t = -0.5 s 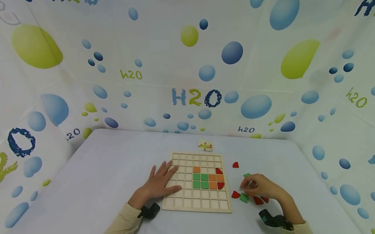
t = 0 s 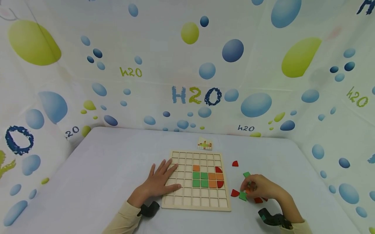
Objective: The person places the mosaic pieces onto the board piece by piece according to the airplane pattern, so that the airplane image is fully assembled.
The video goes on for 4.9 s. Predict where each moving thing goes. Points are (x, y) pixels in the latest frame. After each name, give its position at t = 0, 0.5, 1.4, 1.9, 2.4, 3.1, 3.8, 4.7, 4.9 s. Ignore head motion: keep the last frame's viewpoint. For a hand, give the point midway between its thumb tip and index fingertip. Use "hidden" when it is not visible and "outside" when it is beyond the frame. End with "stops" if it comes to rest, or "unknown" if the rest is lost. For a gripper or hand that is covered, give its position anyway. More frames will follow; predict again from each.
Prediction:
orange square tile: (248, 191) (248, 191) (249, 189) (249, 189) (248, 189) (240, 183) (228, 184) (212, 190) (209, 191)
right hand: (238, 194) (236, 195) (241, 192) (240, 191) (240, 190) (232, 185) (220, 186) (206, 193) (202, 193)

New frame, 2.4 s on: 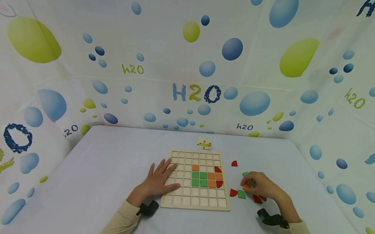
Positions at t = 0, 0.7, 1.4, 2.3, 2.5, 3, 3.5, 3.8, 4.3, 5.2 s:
orange square tile: (246, 187) (238, 182) (226, 183) (211, 188) (207, 189) (200, 191) (197, 191) stops
right hand: (238, 188) (230, 183) (218, 185) (204, 191) (201, 191) (193, 194) (190, 194) (188, 193) (189, 195) (202, 192)

